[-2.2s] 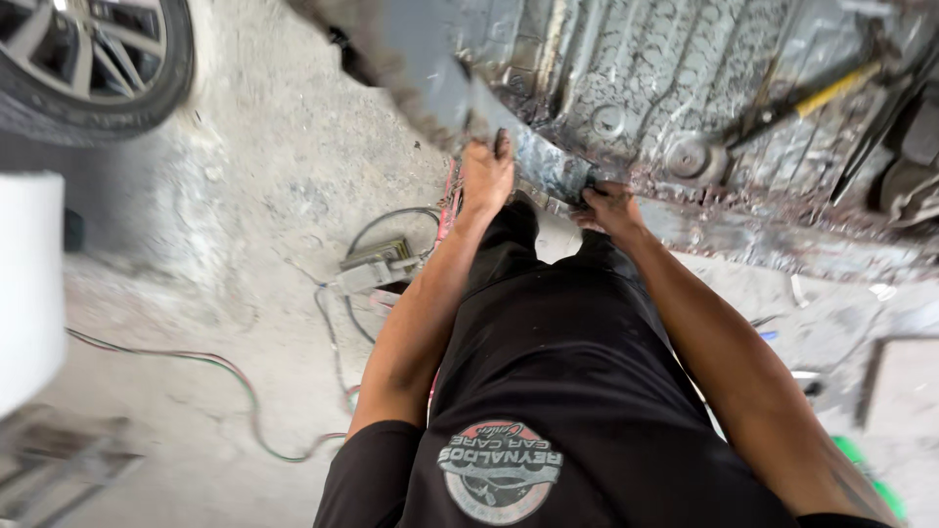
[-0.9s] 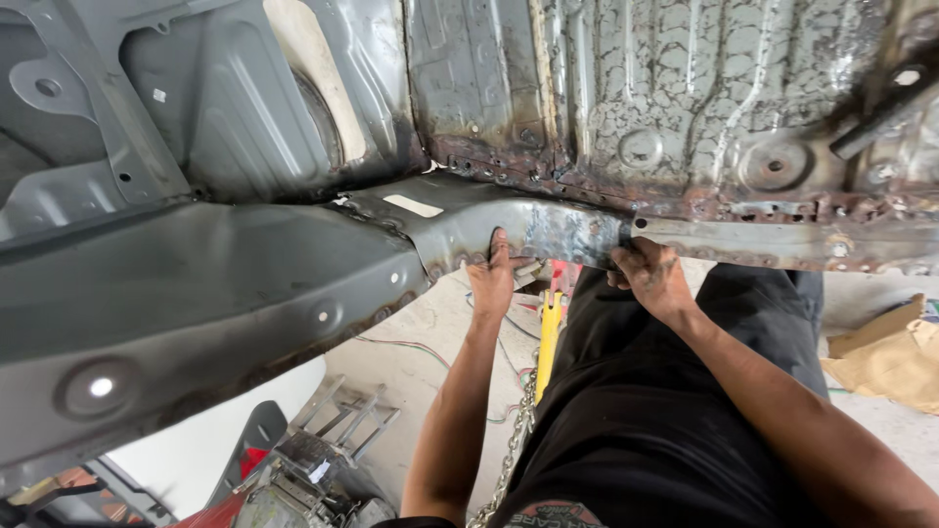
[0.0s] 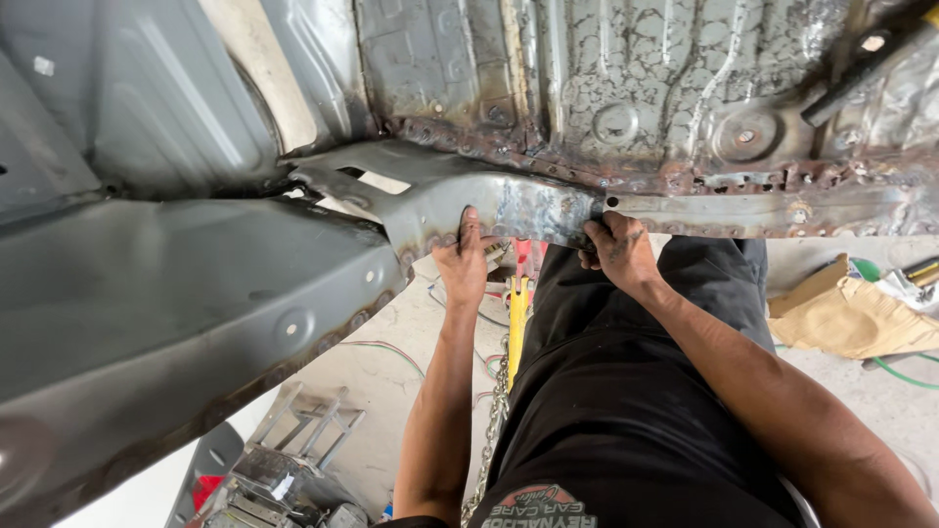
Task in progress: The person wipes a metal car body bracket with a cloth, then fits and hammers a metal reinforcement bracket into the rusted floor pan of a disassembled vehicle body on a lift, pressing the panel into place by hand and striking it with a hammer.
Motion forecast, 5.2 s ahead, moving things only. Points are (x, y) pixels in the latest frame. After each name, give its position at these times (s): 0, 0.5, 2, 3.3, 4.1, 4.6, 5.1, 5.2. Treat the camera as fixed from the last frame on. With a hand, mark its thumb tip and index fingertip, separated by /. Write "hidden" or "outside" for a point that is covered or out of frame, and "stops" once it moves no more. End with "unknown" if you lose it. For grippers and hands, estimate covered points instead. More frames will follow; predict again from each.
curved gray metal reinforcement bracket: (462, 194) (451, 191) (446, 179) (441, 188) (443, 185) (458, 186) (463, 186) (466, 192)
left hand: (473, 215)/(481, 218) (462, 212)/(467, 213) (491, 182)/(505, 140) (482, 195)/(496, 151) (496, 204)/(511, 161) (539, 246)/(525, 225) (472, 208)/(488, 226) (476, 215)/(495, 229)
right hand: (591, 223)/(595, 242) (587, 225)/(588, 242) (602, 198)/(591, 205) (599, 219)/(585, 204) (575, 220)/(589, 226) (585, 219)/(596, 223) (598, 216)/(605, 214) (604, 215)/(612, 215)

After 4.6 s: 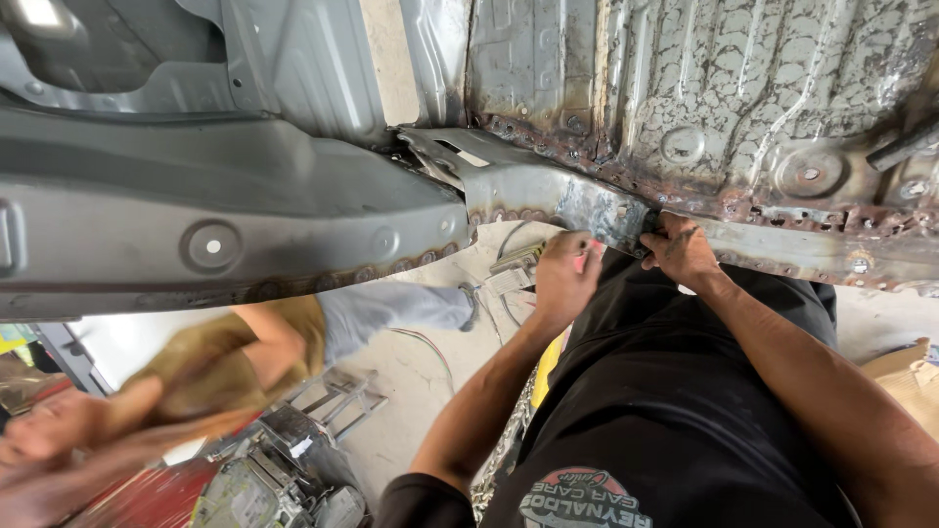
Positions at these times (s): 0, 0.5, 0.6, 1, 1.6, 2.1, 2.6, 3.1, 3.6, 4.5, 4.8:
curved gray metal reinforcement bracket: (531, 186) (536, 186) (537, 191) (538, 196) (535, 201) (536, 209) (529, 204) (527, 195) (523, 191) (514, 188) (516, 184)
left hand: (595, 249)/(585, 228) (540, 204)/(551, 224) (543, 211)/(557, 227) (542, 214)/(556, 230) (538, 217)/(547, 223) (535, 226)/(542, 235) (532, 221)/(537, 225) (533, 210)/(540, 220) (529, 211)/(531, 215) (522, 211)/(518, 217) (519, 201)/(520, 211)
right hand: (644, 236)/(653, 242) (657, 236)/(665, 236) (663, 236)/(671, 238) (662, 241)/(672, 243) (656, 246)/(661, 254) (657, 251)/(658, 249) (652, 251)/(658, 259) (653, 235)/(658, 250) (649, 234)/(656, 253) (639, 228)/(646, 250) (651, 234)/(643, 242)

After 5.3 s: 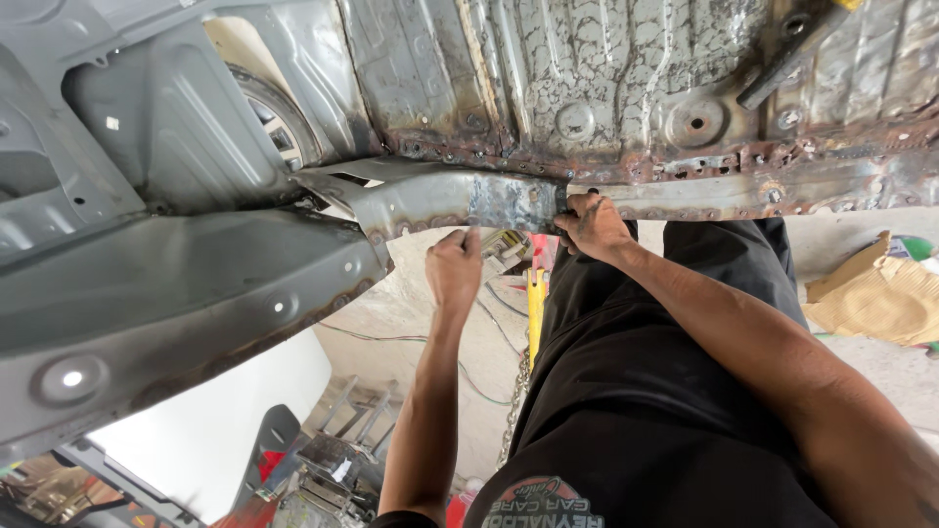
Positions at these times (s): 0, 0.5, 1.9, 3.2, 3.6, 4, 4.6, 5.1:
curved gray metal reinforcement bracket: (434, 195) (428, 194) (436, 197) (437, 197) (435, 195) (438, 186) (439, 179) (444, 179)
left hand: (479, 223)/(476, 244) (483, 198)/(489, 156) (491, 196)/(489, 161) (491, 197)/(488, 162) (487, 193)/(486, 157) (488, 182)/(492, 147) (407, 172)/(398, 151) (417, 169)/(404, 157)
right hand: (558, 219)/(569, 228) (557, 221)/(568, 230) (796, 73)/(861, 2) (800, 71)/(860, 7) (791, 67)/(849, 2) (583, 212)/(598, 204) (561, 207)/(565, 209) (563, 205)/(567, 208)

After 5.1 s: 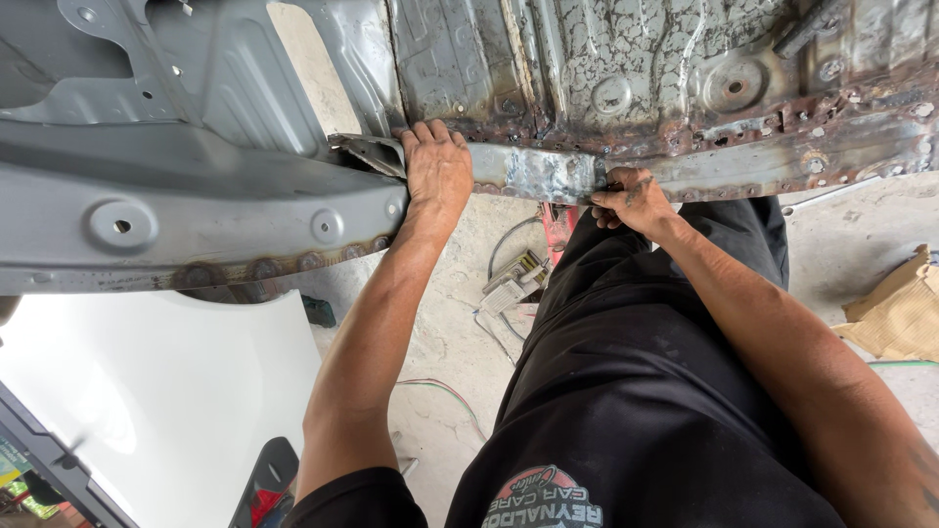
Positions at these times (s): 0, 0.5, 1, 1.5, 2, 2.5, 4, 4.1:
curved gray metal reinforcement bracket: (478, 166) (478, 169) (477, 172) (478, 175) (479, 174) (477, 174) (497, 149) (526, 152)
left hand: (454, 152)/(442, 142) (453, 147)/(444, 151) (455, 144)/(439, 145) (446, 149)/(435, 137) (449, 146)/(437, 138) (448, 147)/(437, 136) (531, 176)/(524, 135) (591, 196)/(573, 189)
right hand: (595, 195)/(599, 199) (595, 194)/(594, 203) (591, 199)/(590, 210) (591, 199)/(592, 211) (592, 199)/(598, 214) (592, 199)/(596, 212) (608, 173)/(612, 181) (614, 170)/(618, 173)

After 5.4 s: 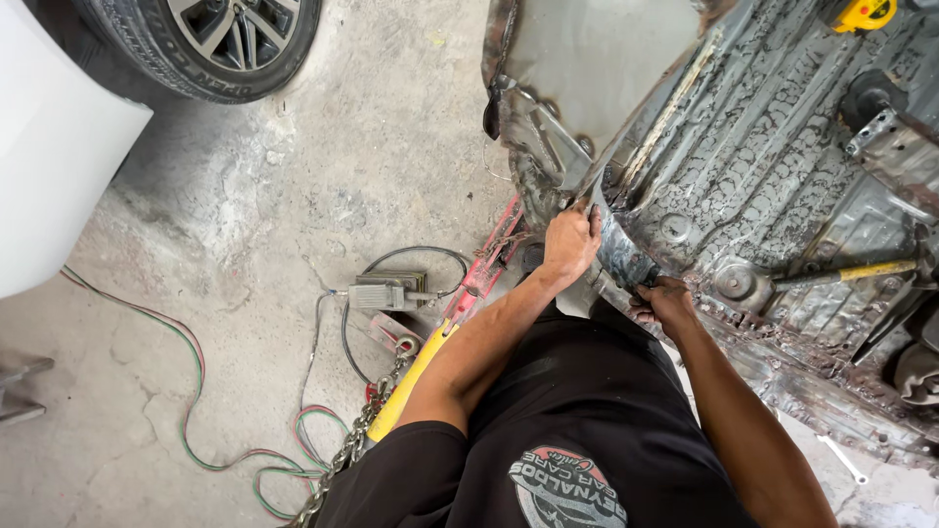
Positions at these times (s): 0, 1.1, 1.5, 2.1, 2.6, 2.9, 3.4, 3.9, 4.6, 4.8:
curved gray metal reinforcement bracket: (607, 242) (567, 221) (551, 216) (534, 213) (531, 208) (531, 207) (538, 212) (523, 222) (541, 214) (536, 218)
left hand: (601, 206)/(593, 206) (573, 223)/(567, 236) (591, 295)/(593, 266) (560, 240)/(575, 217) (553, 238)/(572, 214) (552, 241)/(580, 217) (619, 241)/(601, 237) (622, 253)/(608, 248) (619, 240)/(603, 238) (620, 241)/(604, 238)
right hand: (633, 279)/(635, 284) (625, 287)/(620, 297) (608, 293)/(605, 301) (601, 299)/(603, 311) (608, 302)/(600, 304) (595, 297)/(590, 307) (592, 302)/(588, 312) (596, 314)/(596, 325) (605, 334)/(594, 326) (595, 322)/(581, 322)

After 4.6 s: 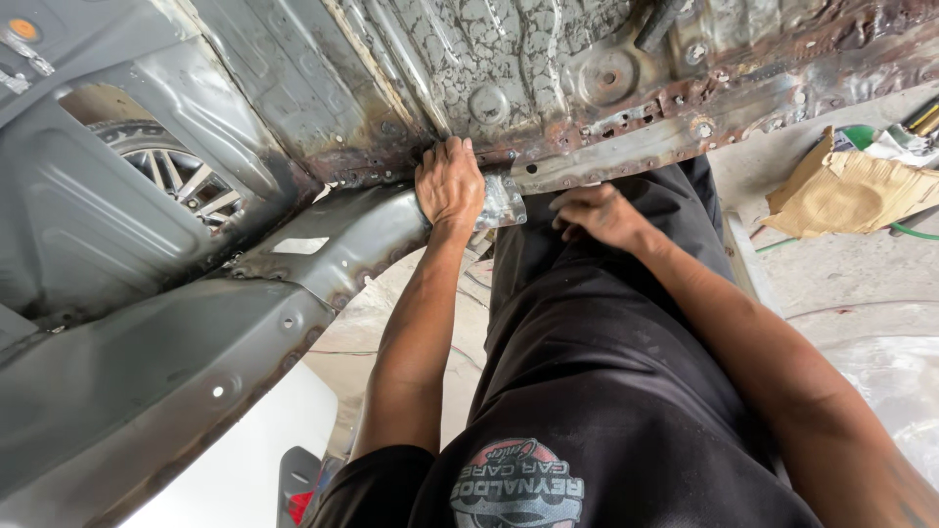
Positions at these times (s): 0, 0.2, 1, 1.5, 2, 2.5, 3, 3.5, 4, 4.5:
curved gray metal reinforcement bracket: (381, 227) (386, 228) (386, 221) (398, 218) (386, 218) (383, 219) (383, 218) (386, 218) (382, 213) (394, 209)
left hand: (470, 138)/(460, 150) (470, 139)/(459, 150) (477, 135)/(468, 146) (496, 258)/(491, 247) (452, 237)/(428, 199) (418, 211)/(401, 176) (423, 211)/(404, 177) (422, 210)/(403, 176) (426, 206)/(413, 169) (460, 248)/(445, 237)
right hand: (563, 209)/(552, 207) (537, 218)/(533, 222) (524, 203)/(535, 211) (524, 199)/(538, 205) (520, 198)/(537, 204) (519, 202)/(537, 206) (520, 202)/(536, 204) (520, 201)/(537, 204) (520, 197)/(537, 200) (524, 193)/(538, 194)

